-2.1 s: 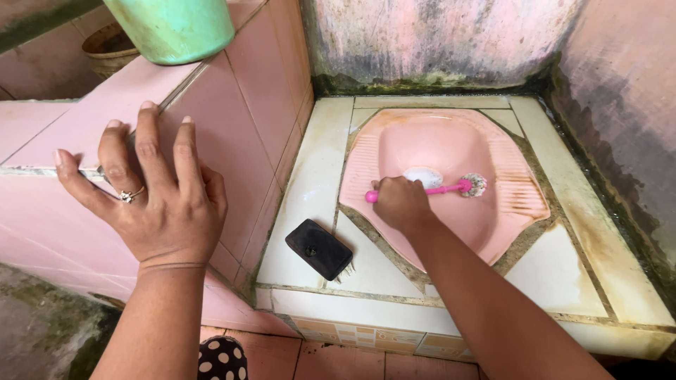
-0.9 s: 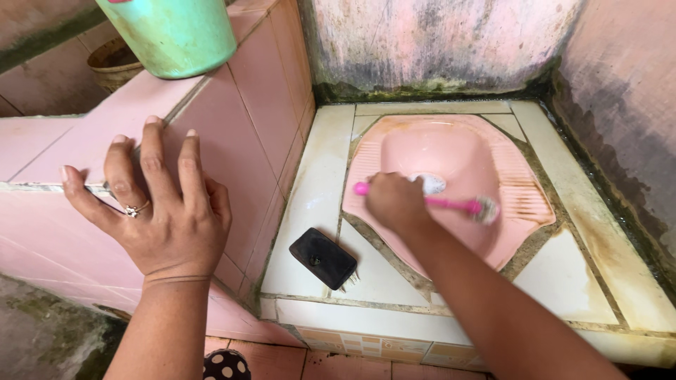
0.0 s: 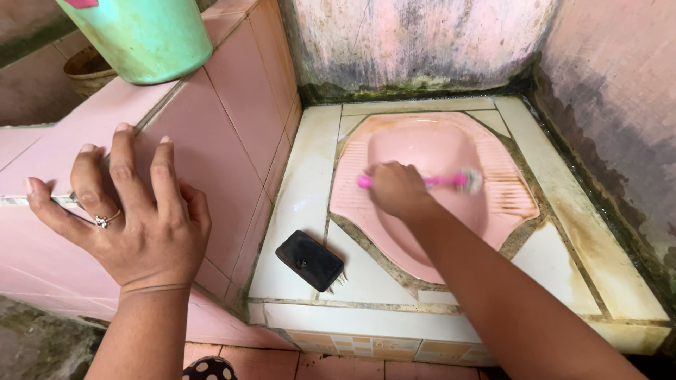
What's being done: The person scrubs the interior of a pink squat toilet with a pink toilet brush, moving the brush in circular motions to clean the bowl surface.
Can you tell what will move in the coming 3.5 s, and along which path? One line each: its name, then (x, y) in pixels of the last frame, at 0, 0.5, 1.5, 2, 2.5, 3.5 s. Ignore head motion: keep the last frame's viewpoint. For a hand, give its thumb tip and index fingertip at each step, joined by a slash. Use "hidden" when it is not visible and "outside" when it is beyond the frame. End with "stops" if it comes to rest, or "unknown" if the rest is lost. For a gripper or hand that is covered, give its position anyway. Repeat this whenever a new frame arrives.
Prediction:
pink toilet brush: (431, 180) (422, 197) (423, 196) (428, 189) (426, 175) (448, 176)
right hand: (370, 182)/(375, 186) (362, 190)/(367, 192) (367, 171)/(373, 176) (369, 181)/(378, 186) (467, 159)/(462, 158) (494, 154)/(489, 160)

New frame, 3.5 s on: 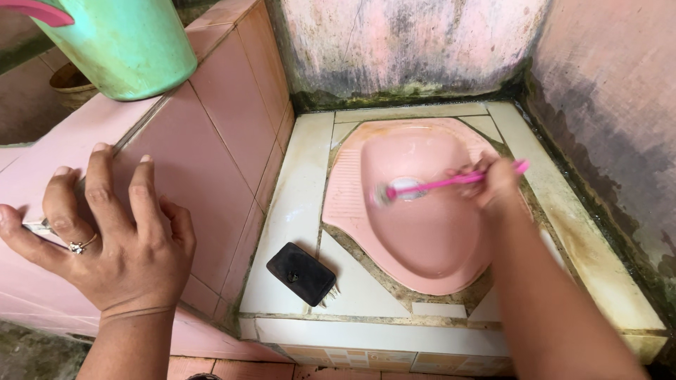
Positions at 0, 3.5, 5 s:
pink toilet brush: (444, 183) (426, 175) (439, 176)
right hand: (489, 160)/(484, 166) (428, 148)/(423, 171) (432, 130)/(446, 154)

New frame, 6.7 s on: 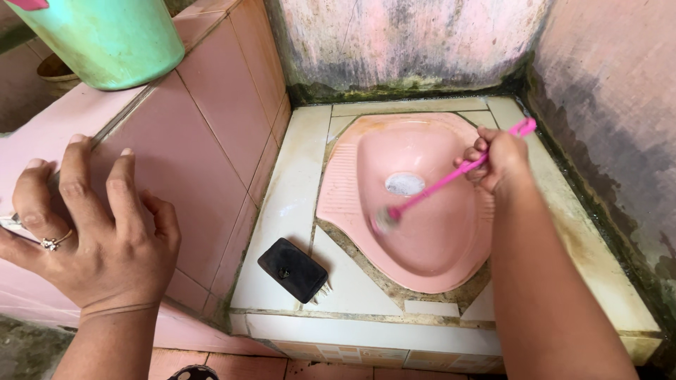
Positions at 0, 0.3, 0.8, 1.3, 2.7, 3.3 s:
pink toilet brush: (449, 177) (432, 177) (439, 169) (453, 186) (401, 167) (409, 192)
right hand: (480, 129)/(482, 139) (473, 153)/(466, 161) (480, 138)/(477, 150) (479, 120)/(499, 138) (403, 104)/(409, 128) (383, 133)/(399, 151)

